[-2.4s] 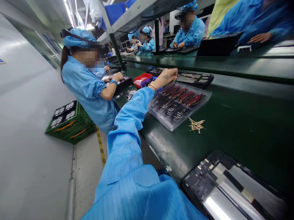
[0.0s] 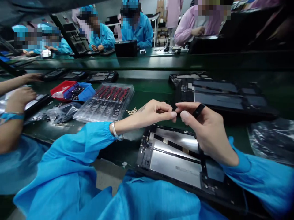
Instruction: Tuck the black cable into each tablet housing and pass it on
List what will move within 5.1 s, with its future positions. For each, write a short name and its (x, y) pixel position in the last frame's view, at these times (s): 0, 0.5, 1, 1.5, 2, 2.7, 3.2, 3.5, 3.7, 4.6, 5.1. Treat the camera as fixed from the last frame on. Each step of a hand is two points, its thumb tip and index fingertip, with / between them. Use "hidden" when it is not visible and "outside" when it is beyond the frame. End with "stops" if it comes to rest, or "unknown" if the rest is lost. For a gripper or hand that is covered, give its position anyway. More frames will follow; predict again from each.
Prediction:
black tweezers: (197, 113) (190, 112) (188, 123) (214, 137) (212, 141) (209, 139) (209, 138) (213, 137) (214, 137) (210, 139) (212, 133)
thin black cable: (175, 109) (175, 104) (175, 116) (188, 133) (188, 140) (187, 137) (187, 137) (188, 138) (189, 138) (188, 137) (192, 135)
left hand: (183, 117)/(174, 124) (192, 120)/(177, 118) (186, 121)/(173, 109) (167, 135)/(177, 114) (168, 139)/(176, 126) (171, 144)/(178, 135) (171, 143)/(177, 135) (170, 143)/(177, 135) (170, 141)/(178, 135) (170, 141)/(179, 134) (182, 150)/(192, 137)
right hand: (177, 114)/(175, 109) (180, 108)/(176, 117) (177, 125)/(179, 131) (201, 136)/(201, 139) (202, 140)/(200, 143) (199, 139)/(199, 142) (198, 138)/(200, 142) (200, 138)/(201, 142) (199, 137)/(203, 141) (199, 138)/(203, 143) (205, 136)/(206, 137)

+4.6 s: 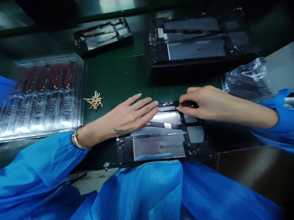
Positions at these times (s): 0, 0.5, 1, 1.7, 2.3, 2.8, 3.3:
black tablet housing: (162, 133) (162, 133) (160, 129) hidden (207, 101) (188, 109) (163, 124)
black tweezers: (188, 104) (191, 98) (179, 169) hidden hidden hidden hidden
left hand: (149, 122)/(158, 110) (163, 127)/(171, 108) (165, 102)/(152, 108) (171, 76)/(167, 89) (157, 81)/(137, 116) (152, 83)/(139, 110) (156, 96)/(151, 87)
right hand: (178, 107)/(182, 109) (185, 105)/(185, 104) (192, 192)/(151, 144) unknown

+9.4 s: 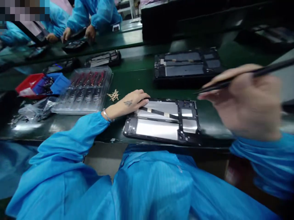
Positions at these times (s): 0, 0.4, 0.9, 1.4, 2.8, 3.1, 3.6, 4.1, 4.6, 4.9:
black tweezers: (243, 76) (179, 82) (175, 86) (174, 87) hidden hidden hidden (179, 85) stops
clear plastic tray: hidden hidden hidden hidden (93, 92) (89, 91) (87, 91) outside hidden hidden
left hand: (149, 100)/(150, 99) (146, 103)/(150, 102) (146, 104)/(150, 103) (147, 103)/(150, 103) (72, 75)/(76, 76) (90, 106)/(91, 106) (83, 107)/(90, 105) (9, 65)/(19, 62) unknown
right hand: (209, 76)/(199, 80) (167, 87)/(166, 90) (165, 92)/(165, 95) (165, 91)/(165, 94) unknown

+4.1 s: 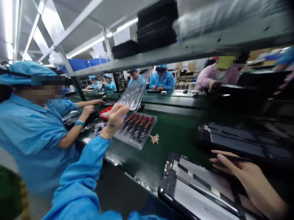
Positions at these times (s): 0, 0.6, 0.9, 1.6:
clear plastic tray: (132, 96) outside outside outside
left hand: (128, 111)/(132, 110) outside outside (230, 4)/outside
right hand: (215, 154)/(213, 152) (222, 155)/(209, 152) (224, 156)/(208, 152) (221, 155)/(208, 153)

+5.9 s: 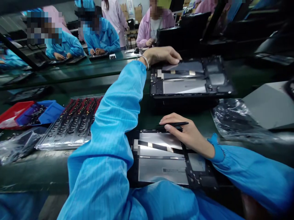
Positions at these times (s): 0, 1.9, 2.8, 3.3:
black tablet housing: (191, 77) (140, 105) stops
black tweezers: (175, 124) hidden (150, 129) (151, 133)
thin black cable: hidden hidden (143, 137) (139, 132)
left hand: (177, 65)/(179, 66) (100, 112)/(105, 109) (140, 135)/(139, 133) (129, 123)/(127, 125)

